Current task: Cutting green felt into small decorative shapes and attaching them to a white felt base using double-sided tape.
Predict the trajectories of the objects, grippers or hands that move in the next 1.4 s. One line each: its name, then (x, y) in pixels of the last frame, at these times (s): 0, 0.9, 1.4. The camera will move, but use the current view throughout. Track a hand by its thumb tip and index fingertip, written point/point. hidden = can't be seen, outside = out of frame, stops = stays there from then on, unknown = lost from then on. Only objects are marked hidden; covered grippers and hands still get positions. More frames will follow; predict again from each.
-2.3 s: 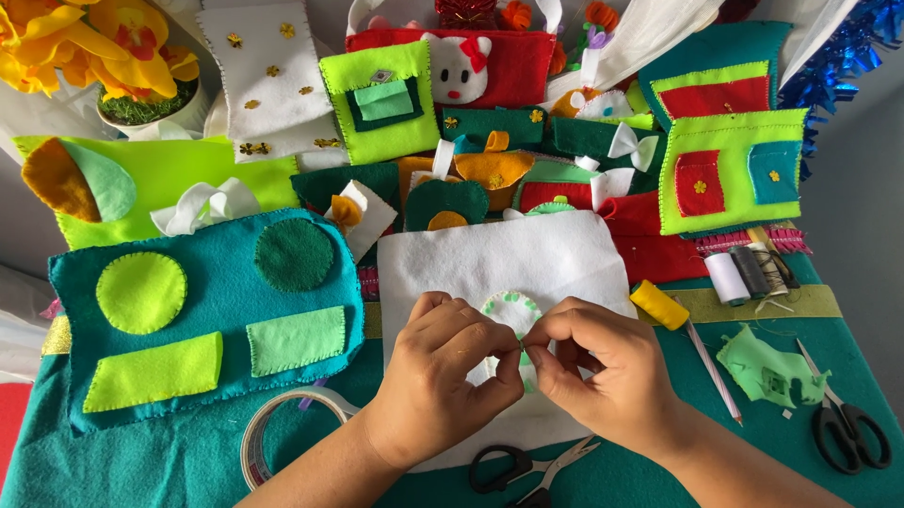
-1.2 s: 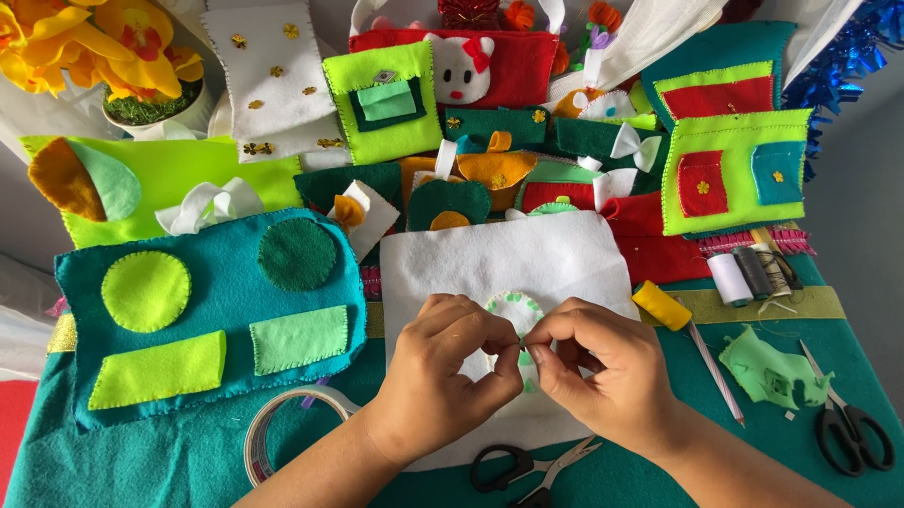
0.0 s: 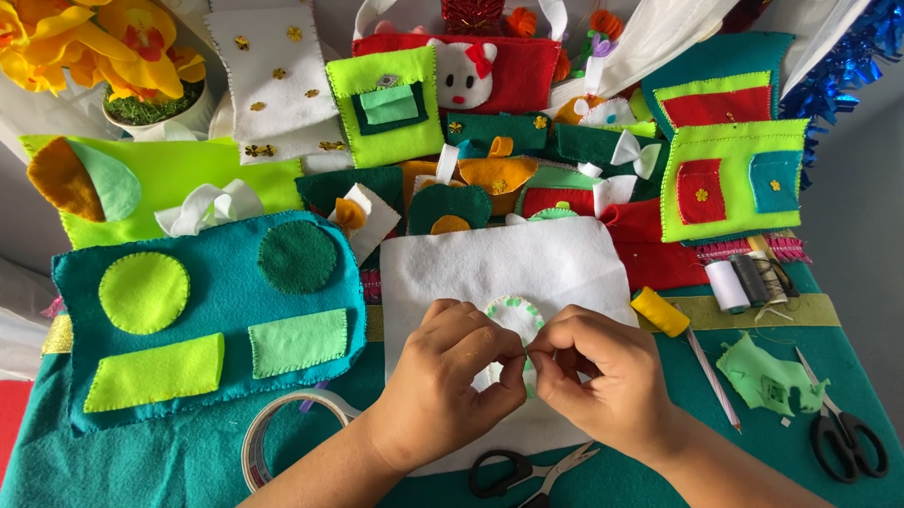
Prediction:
right hand: (531, 357)/(540, 361) (534, 339)/(540, 340) (531, 351)/(533, 351)

